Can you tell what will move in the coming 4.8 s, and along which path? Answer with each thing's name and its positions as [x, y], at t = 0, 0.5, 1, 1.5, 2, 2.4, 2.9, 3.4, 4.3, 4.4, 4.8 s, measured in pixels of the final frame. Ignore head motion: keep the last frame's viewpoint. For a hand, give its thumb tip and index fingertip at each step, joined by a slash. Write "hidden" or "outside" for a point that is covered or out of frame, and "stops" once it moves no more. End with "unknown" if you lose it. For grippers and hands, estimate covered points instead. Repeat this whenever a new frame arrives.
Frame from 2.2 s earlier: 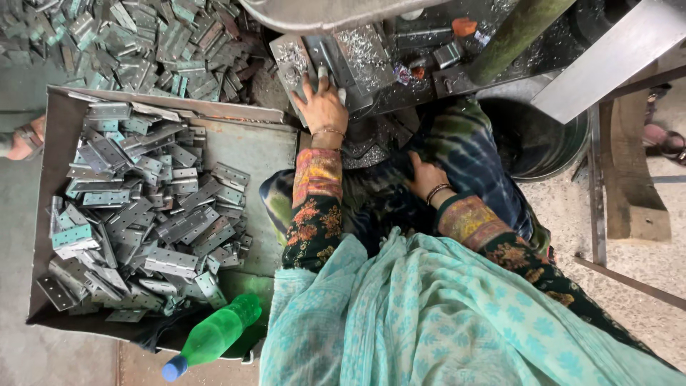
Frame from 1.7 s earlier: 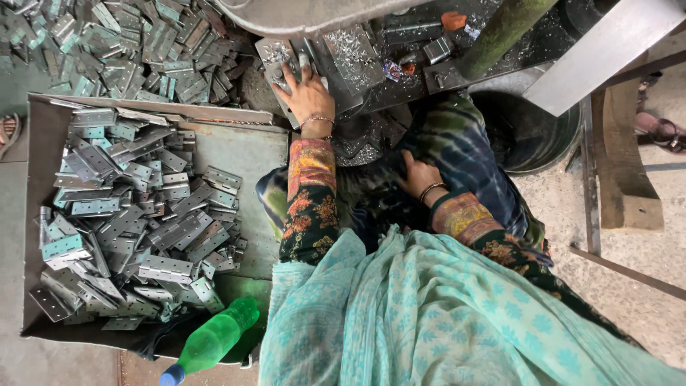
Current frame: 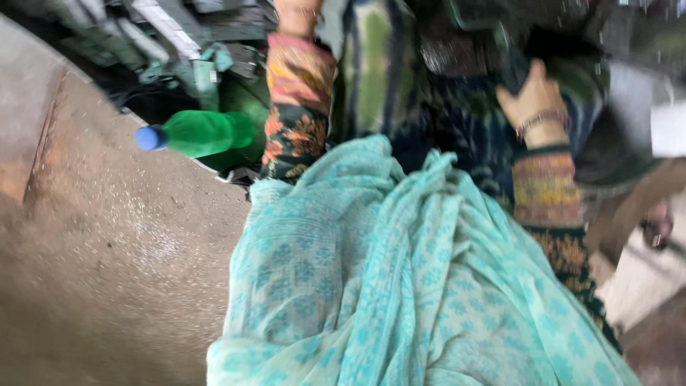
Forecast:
cloth-wrapped machine lever: [512, 66] [526, 61] [520, 53] [520, 58] stops
left hand: [311, 12]/outside [228, 27]/[193, 21] [234, 23]/[194, 17] outside [268, 2]/[237, 5] [306, 19]/[277, 18] [281, 31]/[263, 19] [288, 36]/[271, 26] outside outside [316, 9]/outside
right hand: [498, 92]/[538, 60] [513, 86]/[549, 60] [506, 81]/[544, 49] [505, 82]/[544, 52] [508, 82]/[547, 51] [509, 81]/[548, 51] [510, 79]/[546, 49] [505, 83]/[538, 56] stops

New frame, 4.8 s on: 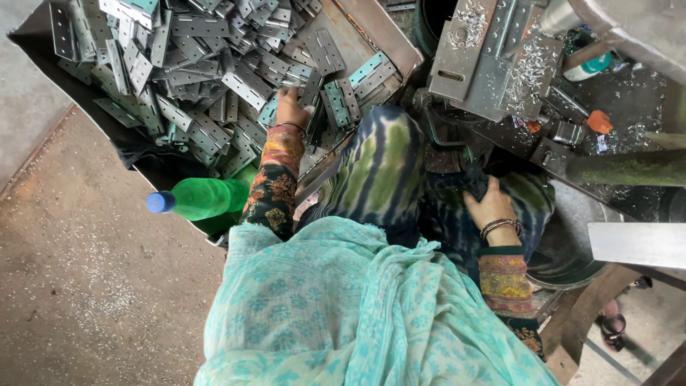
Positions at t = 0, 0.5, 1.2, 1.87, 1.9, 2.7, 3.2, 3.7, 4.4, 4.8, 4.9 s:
steel hinge: hidden hidden [297, 75] [302, 73] [303, 74] [475, 72] [482, 70] [486, 73] [482, 71] stops
left hand: [315, 109]/[299, 84] [302, 102]/[296, 86] [303, 101]/[305, 86] [304, 98]/[309, 78] [305, 97]/[309, 78] [449, 104]/[459, 74] [465, 113]/[466, 96] [476, 114]/[478, 98] [466, 108]/[470, 87] [469, 103]/[460, 95] [471, 98]/[461, 94]

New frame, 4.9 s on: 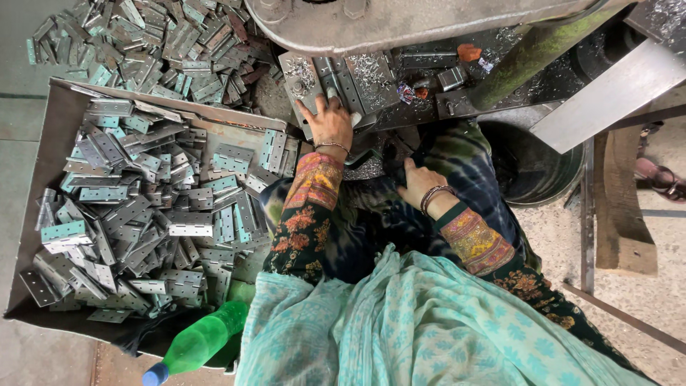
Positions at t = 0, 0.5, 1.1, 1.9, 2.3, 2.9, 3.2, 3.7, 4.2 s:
cloth-wrapped machine lever: [396, 170] [400, 181] [401, 184] [399, 180] [397, 173] [399, 175] [398, 182] [395, 170] [394, 168]
steel hinge: [337, 88] [335, 85] [336, 83] [329, 77] [331, 73] [331, 71] [328, 76] [326, 69] [341, 104]
left hand: [348, 115]/[341, 116] [347, 119]/[338, 115] [341, 107]/[336, 97] [335, 106]/[330, 91] [339, 107]/[330, 100] [336, 107]/[332, 94] [334, 100]/[330, 89] [339, 104]/[329, 98] [342, 135]/[339, 121]

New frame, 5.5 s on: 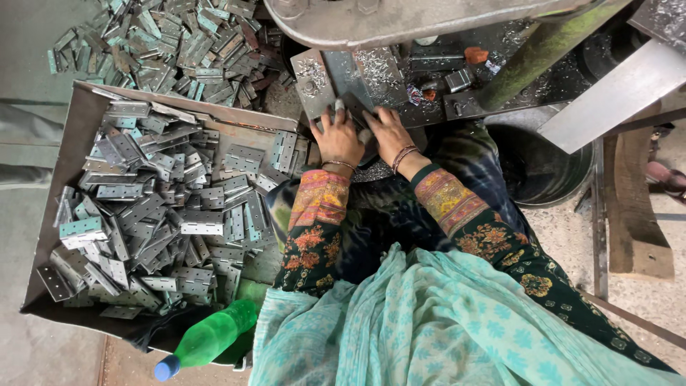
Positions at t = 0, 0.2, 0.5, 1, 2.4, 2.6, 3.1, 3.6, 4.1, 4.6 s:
cloth-wrapped machine lever: [397, 172] [396, 172] [402, 170] [403, 184] [407, 183] [409, 177] [408, 181] [397, 175] [394, 179] [390, 176]
steel hinge: [352, 110] [352, 110] [351, 99] [344, 94] [343, 80] [346, 73] [341, 73] [335, 72] [329, 71] [329, 71]
left hand: [365, 134]/[348, 114] [370, 136]/[351, 112] [359, 126]/[350, 116] [356, 122]/[348, 117] [352, 108]/[343, 97] [356, 112]/[348, 103] [351, 101]/[342, 89] [246, 184]/[235, 171] [262, 224]/[253, 214] [270, 216]/[262, 206]
right hand: [384, 135]/[365, 111] [386, 145]/[376, 118] [406, 192]/[406, 158] [406, 200]/[412, 171] [406, 199]/[416, 172] [412, 196]/[421, 167] [405, 193]/[416, 167] [398, 195]/[407, 163] stops

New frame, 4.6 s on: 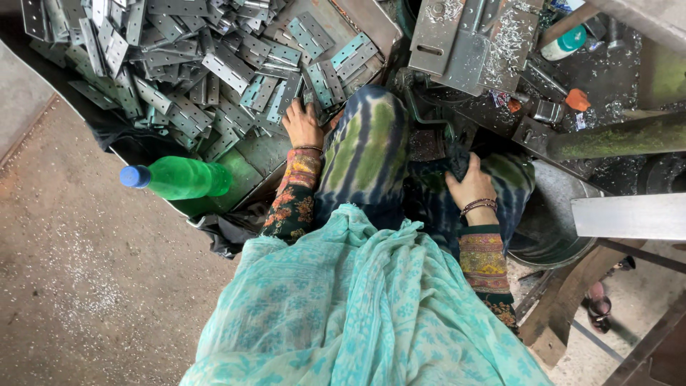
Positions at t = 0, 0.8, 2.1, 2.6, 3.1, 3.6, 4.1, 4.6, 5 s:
cloth-wrapped machine lever: [457, 155] [462, 154] [459, 154] [466, 153] [460, 156] [457, 166] [460, 169] [448, 172] [456, 165]
steel hinge: [286, 96] [287, 86] [346, 36] [462, 52] [470, 30] [469, 40] [470, 35] [468, 34] [474, 25]
left hand: [310, 118]/[309, 104] [291, 101]/[280, 79] [343, 53]/[327, 16] [455, 95]/[453, 87] [451, 69]/[459, 53] [452, 70]/[456, 52] [446, 64]/[456, 46] [449, 65]/[453, 48] [454, 57]/[460, 36]
right hand: [447, 175]/[474, 152] [450, 176]/[478, 152] [448, 175]/[476, 152] [452, 177]/[480, 152] [446, 180]/[472, 159] [447, 185]/[472, 166] [449, 185]/[474, 165] [439, 187]/[463, 169] [446, 185]/[471, 165]

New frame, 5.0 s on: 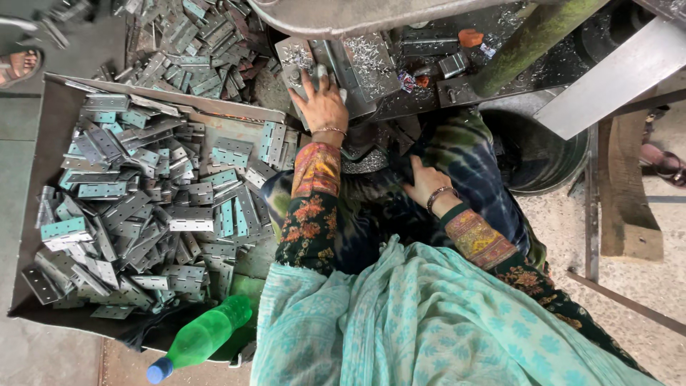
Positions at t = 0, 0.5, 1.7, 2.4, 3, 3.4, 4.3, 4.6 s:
cloth-wrapped machine lever: [402, 167] [403, 172] [402, 157] [401, 159] [389, 151] [393, 155] [399, 162] [399, 170]
steel hinge: [331, 64] [329, 69] [332, 68] [347, 90] [363, 90] [341, 90] [334, 68] [328, 65]
left hand: [336, 96]/[329, 78] [336, 96]/[328, 78] [349, 94]/[334, 84] [346, 112]/[341, 96] [338, 100]/[328, 86] [351, 116]/[332, 93] [346, 98]/[332, 92] [341, 93]/[330, 86]
right hand: [407, 187]/[416, 157] [402, 186]/[413, 160] [405, 179]/[414, 155] [402, 177]/[414, 148] [385, 103]/[387, 87] [369, 129]/[356, 106] [403, 182]/[410, 149] [399, 183]/[409, 156]

